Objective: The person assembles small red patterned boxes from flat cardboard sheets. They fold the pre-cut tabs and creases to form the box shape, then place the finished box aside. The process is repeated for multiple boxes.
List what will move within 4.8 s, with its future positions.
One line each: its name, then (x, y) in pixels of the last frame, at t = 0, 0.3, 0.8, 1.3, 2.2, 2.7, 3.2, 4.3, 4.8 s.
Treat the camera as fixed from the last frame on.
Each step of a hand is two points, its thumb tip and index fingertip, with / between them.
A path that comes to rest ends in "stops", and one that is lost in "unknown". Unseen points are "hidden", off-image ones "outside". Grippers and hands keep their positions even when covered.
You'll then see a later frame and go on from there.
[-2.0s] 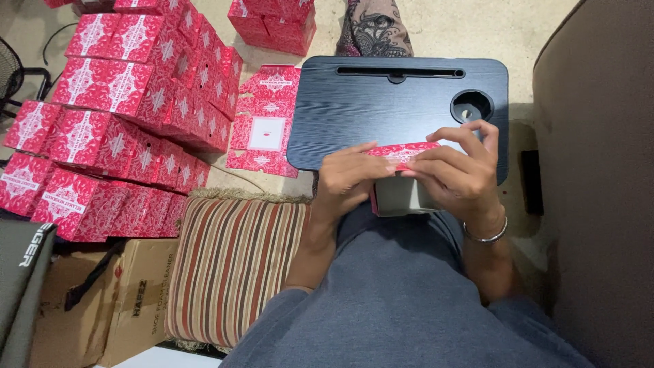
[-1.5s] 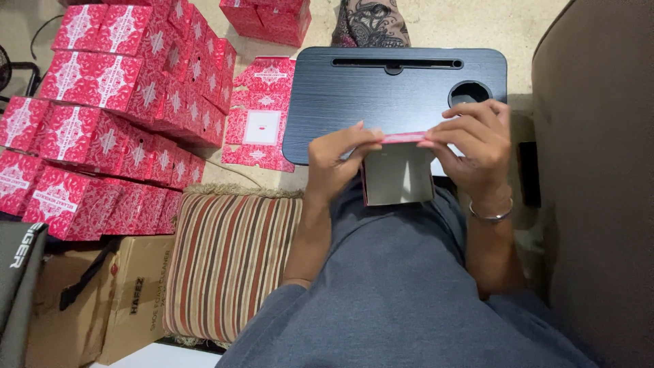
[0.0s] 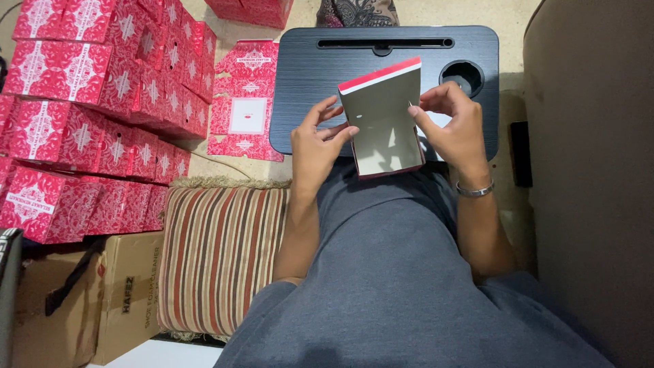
red patterned cardboard box: (384, 123) (386, 124) (387, 127) (388, 128) (381, 111) (379, 111) (376, 98) hidden hidden
left hand: (356, 130)/(335, 98) (356, 130)/(336, 100) (359, 136)/(341, 102) (359, 136)/(341, 101) (354, 140)/(353, 138) (356, 138)/(349, 119) (357, 120)/(341, 97) (250, 53)/(215, 35) (259, 44)/(231, 28)
right hand: (409, 111)/(422, 98) (412, 116)/(424, 96) (417, 119)/(427, 92) (418, 123)/(429, 93) (405, 137)/(407, 132) (400, 140)/(401, 132) (392, 129)/(388, 122) (334, 64)/(324, 60) (355, 57)/(344, 54)

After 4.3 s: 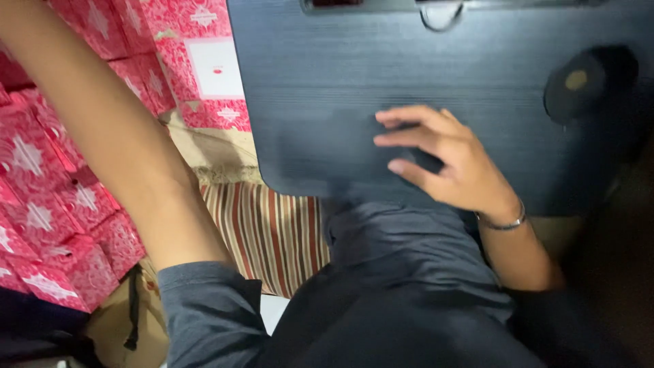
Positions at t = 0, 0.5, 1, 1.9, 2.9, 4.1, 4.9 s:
flat red patterned cardboard box sheet: (207, 46) (207, 46) (207, 46) (244, 46) (240, 47) outside outside
left hand: (272, 8)/outside outside outside (342, 51)/(305, 27) (322, 44)/(310, 35) (290, 116)/(301, 104) (352, 168)/(343, 152)
right hand: (390, 166)/(377, 143) (426, 130)/(412, 115) (447, 150)/(438, 130) (443, 145)/(434, 125) (449, 154)/(436, 136) (467, 282)/(522, 218) (491, 266)/(533, 239)

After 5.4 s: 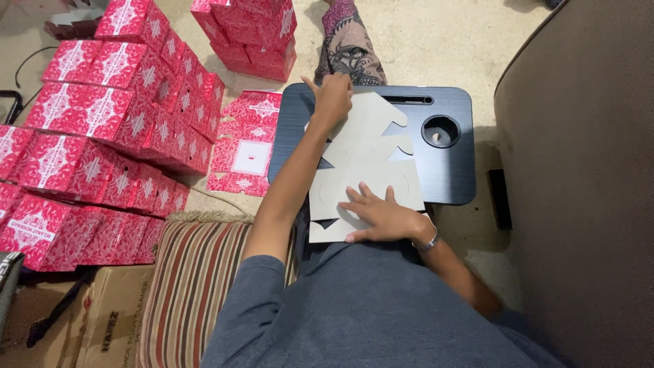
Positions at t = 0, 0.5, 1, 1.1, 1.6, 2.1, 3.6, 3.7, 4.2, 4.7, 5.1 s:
flat red patterned cardboard box sheet: (368, 169) (360, 162) (360, 168) (362, 167) (360, 169) (361, 169) (364, 157) (362, 156) (363, 165) (360, 166) (358, 167)
left hand: (351, 93)/(348, 92) (367, 152)/(358, 146) (345, 149)/(340, 122) (342, 151)/(340, 122) (350, 145)/(337, 119) (345, 147)/(337, 118) (359, 159)/(365, 156) (362, 176)/(366, 171) (347, 165)/(352, 157) (339, 150)/(334, 131) (341, 150)/(334, 129)
right hand: (344, 242)/(340, 206) (342, 213)/(342, 182) (337, 145)/(336, 120) (327, 141)/(330, 117) (344, 128)/(361, 109) (332, 133)/(349, 107) (348, 206)/(352, 169) (354, 215)/(349, 201) (335, 169)/(332, 130) (341, 147)/(338, 124) (368, 138)/(370, 114)

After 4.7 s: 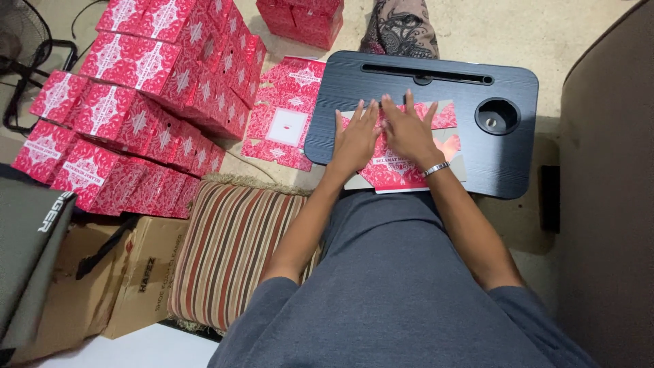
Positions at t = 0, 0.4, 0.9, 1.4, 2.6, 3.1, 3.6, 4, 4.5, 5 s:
flat red patterned cardboard box sheet: (401, 146) (398, 147) (402, 148) (403, 139) (398, 109) (400, 107) (400, 106) (397, 106) (401, 106) (371, 111)
left hand: (381, 127)/(377, 106) (382, 128)/(378, 104) (338, 139)/(355, 113) (333, 110)/(334, 112) (389, 157)/(394, 142) (392, 155)/(398, 134) (391, 155)/(392, 132) (380, 159)/(382, 134) (392, 160)/(393, 143) (363, 178)/(372, 176)
right hand: (383, 124)/(382, 100) (413, 117)/(419, 91) (448, 132)/(437, 108) (454, 69)/(456, 72) (422, 153)/(434, 149) (409, 155)/(401, 130) (414, 158)/(411, 130) (439, 155)/(442, 130) (439, 169)/(438, 169) (402, 166)/(415, 139)

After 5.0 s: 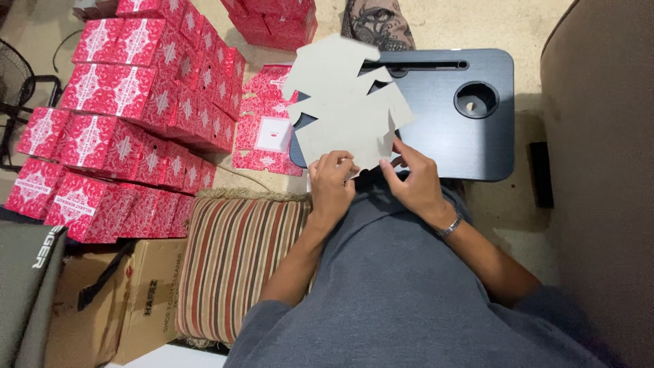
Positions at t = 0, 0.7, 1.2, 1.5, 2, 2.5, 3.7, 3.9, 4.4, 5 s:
flat red patterned cardboard box sheet: (345, 110) (351, 99) (351, 100) (352, 99) (354, 103) (349, 103) (348, 122) stops
left hand: (347, 176)/(355, 174) (377, 147)/(380, 125) (373, 148)/(379, 123) (374, 148)/(380, 124) (377, 152)/(382, 129) (391, 181)/(392, 147) (384, 156)/(382, 122) (379, 139)/(375, 117) (379, 136)/(375, 114) (373, 138)/(374, 113)
right hand: (381, 161)/(391, 133) (371, 170)/(376, 144) (377, 180)/(380, 151) (384, 190)/(386, 164) (395, 162)/(413, 127) (388, 143)/(411, 98) (373, 167)/(371, 137) (383, 165)/(383, 145) (378, 167)/(386, 145) (373, 135)/(374, 114)

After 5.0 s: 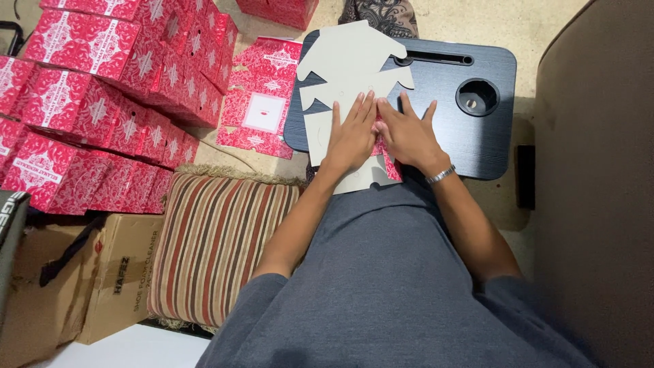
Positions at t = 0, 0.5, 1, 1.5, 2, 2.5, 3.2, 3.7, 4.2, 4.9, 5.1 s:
flat red patterned cardboard box sheet: (354, 106) (353, 106) (354, 114) (355, 139) (358, 142) (359, 142) (360, 143) (364, 156) (365, 168) stops
left hand: (375, 127)/(378, 100) (376, 124)/(378, 102) (371, 140)/(376, 124) (384, 159)/(372, 112) (384, 158)/(374, 107) (386, 156)/(376, 113) (386, 155)/(375, 114) (392, 169)/(382, 129) (378, 144)/(379, 139) (380, 136)/(379, 110) (381, 138)/(379, 111)
right hand: (376, 123)/(378, 102) (384, 194)/(385, 157) (397, 171)/(391, 170) (389, 136)/(416, 97) (363, 158)/(370, 121) (375, 152)/(385, 122) (381, 153)/(384, 130) (397, 133)/(416, 101) (398, 119)/(400, 91) (387, 159)/(387, 131) (387, 151)/(382, 120)

